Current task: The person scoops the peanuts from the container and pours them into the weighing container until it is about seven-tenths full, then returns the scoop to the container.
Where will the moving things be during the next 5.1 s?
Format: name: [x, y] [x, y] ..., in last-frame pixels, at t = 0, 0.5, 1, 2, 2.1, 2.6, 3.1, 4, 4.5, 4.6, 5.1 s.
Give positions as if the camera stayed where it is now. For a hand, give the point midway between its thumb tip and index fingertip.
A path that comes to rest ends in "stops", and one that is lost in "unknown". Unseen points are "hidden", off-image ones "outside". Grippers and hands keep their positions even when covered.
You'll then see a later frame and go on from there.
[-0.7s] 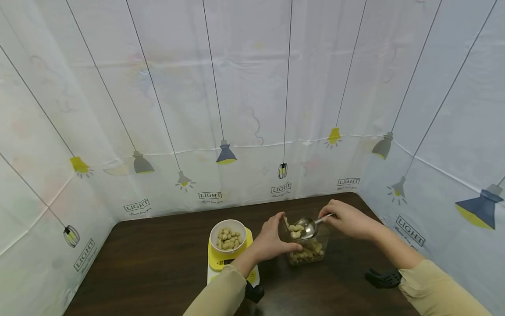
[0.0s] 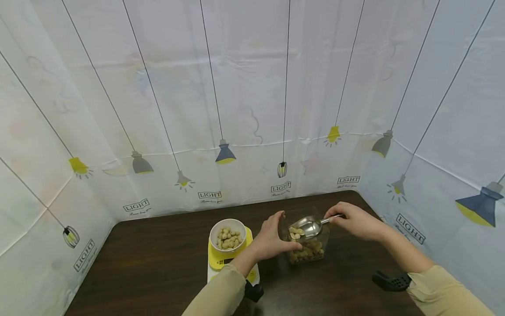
metal scoop: [310, 227] [312, 225] [312, 226] [317, 217] [317, 217] [314, 212] [303, 206] [261, 213] [257, 216] [256, 217] [254, 220]
scoopful of peanuts: [296, 232] [296, 231] [295, 231] [299, 221] [300, 220] [296, 214] [284, 208] [245, 217] [242, 222] [242, 223] [235, 232]
right hand: [332, 217] [335, 216] [334, 218] [340, 213] [341, 213] [338, 208] [327, 202] [287, 205] [280, 209] stops

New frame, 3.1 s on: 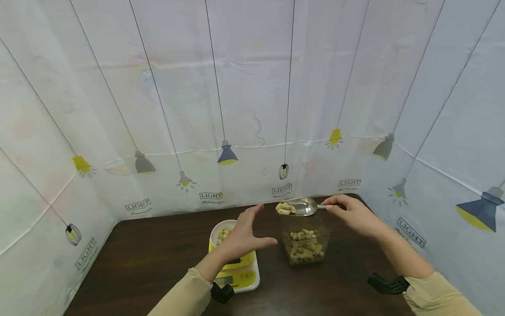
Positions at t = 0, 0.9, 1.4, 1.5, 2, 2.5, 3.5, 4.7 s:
metal scoop: [305, 207] [263, 213] [258, 217] [258, 218] [255, 221] [260, 217] [312, 209] [302, 230]
scoopful of peanuts: [286, 209] [247, 218] [243, 223] [243, 224] [236, 232] hidden hidden hidden
left hand: [275, 219] [227, 226] [228, 233] stops
right hand: [328, 204] [288, 207] [281, 210] [281, 211] [279, 212] [285, 208] [337, 202] [320, 219]

